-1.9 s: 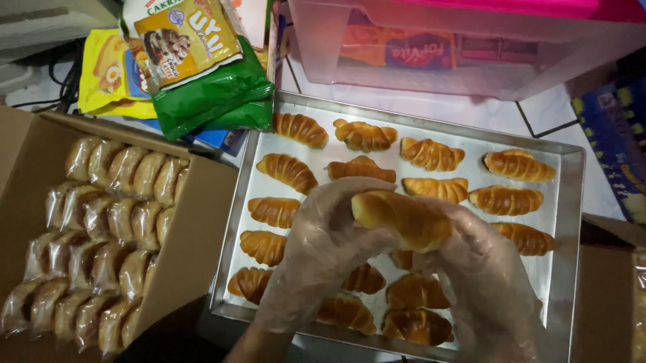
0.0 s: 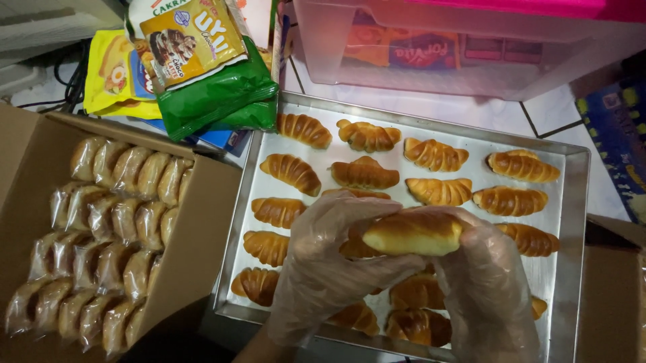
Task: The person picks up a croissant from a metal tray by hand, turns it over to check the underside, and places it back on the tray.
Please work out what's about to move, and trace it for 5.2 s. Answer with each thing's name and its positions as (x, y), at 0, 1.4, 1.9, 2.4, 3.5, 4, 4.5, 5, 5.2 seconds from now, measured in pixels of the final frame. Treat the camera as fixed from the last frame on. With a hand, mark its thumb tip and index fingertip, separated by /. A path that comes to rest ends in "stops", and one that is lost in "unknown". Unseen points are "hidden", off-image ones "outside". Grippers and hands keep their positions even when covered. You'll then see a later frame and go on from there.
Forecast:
left hand: (429, 259)/(394, 204) (399, 233)/(387, 193) (390, 228)/(383, 191) (379, 217)/(383, 184) (359, 196)/(374, 169) (361, 184)/(394, 181) (369, 187)/(405, 202) (408, 232)/(428, 221) (394, 205)/(426, 217)

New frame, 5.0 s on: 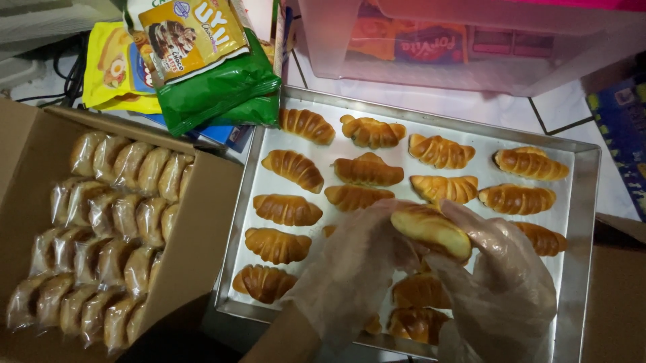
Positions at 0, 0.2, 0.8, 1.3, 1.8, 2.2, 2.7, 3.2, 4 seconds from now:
golden ridged croissant: (430, 231) (430, 232) (428, 234) (415, 239) (409, 243) (410, 240) (407, 231) (402, 222) (396, 220)
left hand: (416, 233)/(435, 221) (401, 204)/(433, 217) (406, 230)/(430, 218) (402, 234)/(410, 199) (399, 201)/(416, 184) (398, 202)/(414, 177) (390, 198)/(414, 178) (383, 195)/(408, 175) (390, 203)/(413, 170)
right hand: (425, 243)/(450, 208) (422, 246)/(446, 208) (419, 249)/(445, 211) (406, 271)/(424, 220) (406, 278)/(414, 227) (393, 301)/(422, 209) (397, 292)/(434, 195) (388, 289)/(432, 184) (377, 290)/(427, 190)

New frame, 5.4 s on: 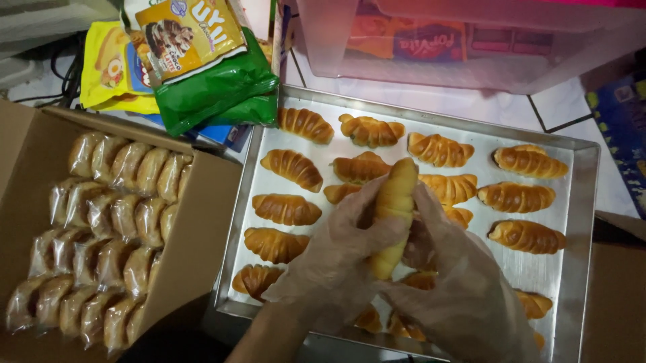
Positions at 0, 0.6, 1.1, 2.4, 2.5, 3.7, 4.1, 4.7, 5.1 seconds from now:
golden ridged croissant: (394, 217) (401, 218) (397, 209) (397, 207) (397, 207) (403, 210) (406, 209) (407, 205) (409, 202)
left hand: (408, 218)/(422, 188) (414, 224)/(422, 172) (419, 221)/(414, 161) (418, 234)/(427, 184) (419, 232)/(427, 183) (417, 233)/(433, 183) (420, 232)/(436, 185) (423, 225)/(413, 172) (419, 222)/(411, 170)
right hand: (380, 285)/(418, 179) (396, 264)/(400, 186) (388, 257)/(419, 190) (399, 249)/(411, 198) (390, 250)/(406, 197) (405, 249)/(412, 188) (397, 243)/(408, 182) (401, 243)/(419, 176) (393, 231)/(406, 174)

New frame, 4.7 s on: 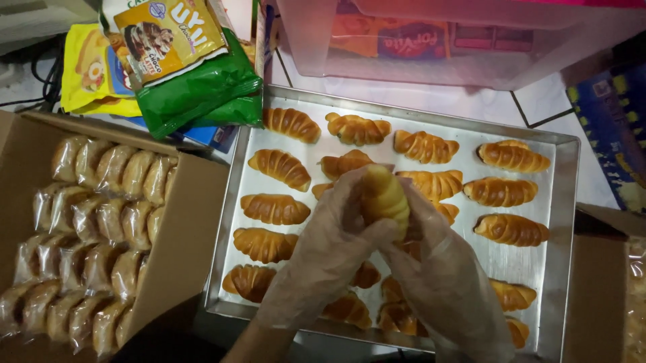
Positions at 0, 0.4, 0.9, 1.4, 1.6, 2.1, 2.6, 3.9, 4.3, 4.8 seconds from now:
golden ridged croissant: (384, 204) (385, 201) (384, 200) (386, 201) (387, 202) (385, 202) (386, 203) (385, 205) (388, 213) (394, 219)
left hand: (397, 223)/(389, 171) (391, 220)/(386, 169) (387, 218)/(386, 168) (388, 218)/(384, 170) (389, 219)/(383, 169) (387, 217)/(383, 168) (388, 217)/(383, 169) (377, 203)/(371, 172) (377, 202)/(373, 176) (371, 199)/(374, 181)
right hand: (379, 241)/(396, 175) (370, 230)/(383, 173) (371, 230)/(383, 172) (391, 237)/(401, 175) (392, 237)/(400, 176) (392, 237)/(398, 175) (387, 237)/(397, 176) (412, 222)/(406, 195) (427, 220)/(409, 207) (438, 218)/(403, 206)

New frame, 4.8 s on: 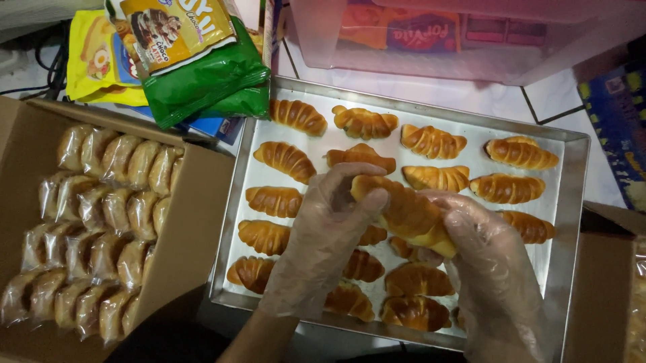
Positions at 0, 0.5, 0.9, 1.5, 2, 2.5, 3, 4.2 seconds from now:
golden ridged croissant: (406, 213) (408, 214) (413, 215) (401, 203) (401, 201) (399, 198) (397, 201) (382, 202)
left hand: (384, 192)/(386, 175) (386, 195)/(387, 180) (387, 193)/(389, 184) (386, 191)/(383, 171) (383, 188)/(379, 170) (377, 184)/(378, 167) (378, 181)/(375, 157) (364, 176)/(366, 150)
right hand: (451, 213)/(414, 200) (453, 212)/(413, 201) (455, 211)/(415, 200) (437, 213)/(411, 200) (414, 229)/(407, 198) (400, 229)/(414, 191) (395, 229)/(421, 189) (387, 234)/(411, 194)

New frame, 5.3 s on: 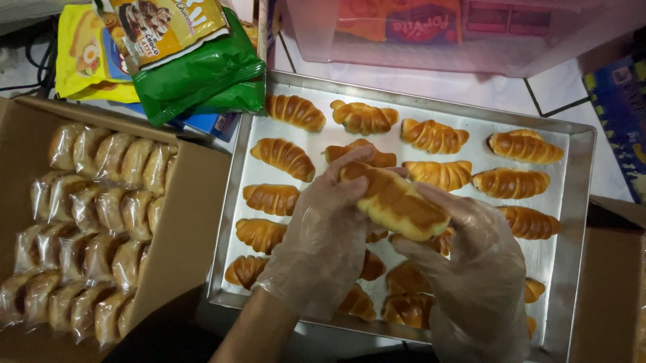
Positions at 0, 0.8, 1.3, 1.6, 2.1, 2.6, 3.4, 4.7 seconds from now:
golden ridged croissant: (395, 202) (392, 210) (378, 207) (380, 203) (392, 202) (405, 202) (413, 203) (412, 197)
left hand: (369, 179)/(372, 152) (379, 177)/(383, 171) (370, 176)/(364, 165) (369, 179)/(366, 158) (378, 190)/(377, 156) (389, 195)/(390, 157) (399, 199)/(401, 163) (404, 208)/(396, 166)
right hand: (395, 244)/(427, 190) (391, 244)/(409, 189) (384, 248)/(386, 194) (392, 243)/(400, 187) (398, 243)/(415, 189) (422, 236)/(423, 181) (426, 228)/(426, 181) (427, 229)/(447, 173)

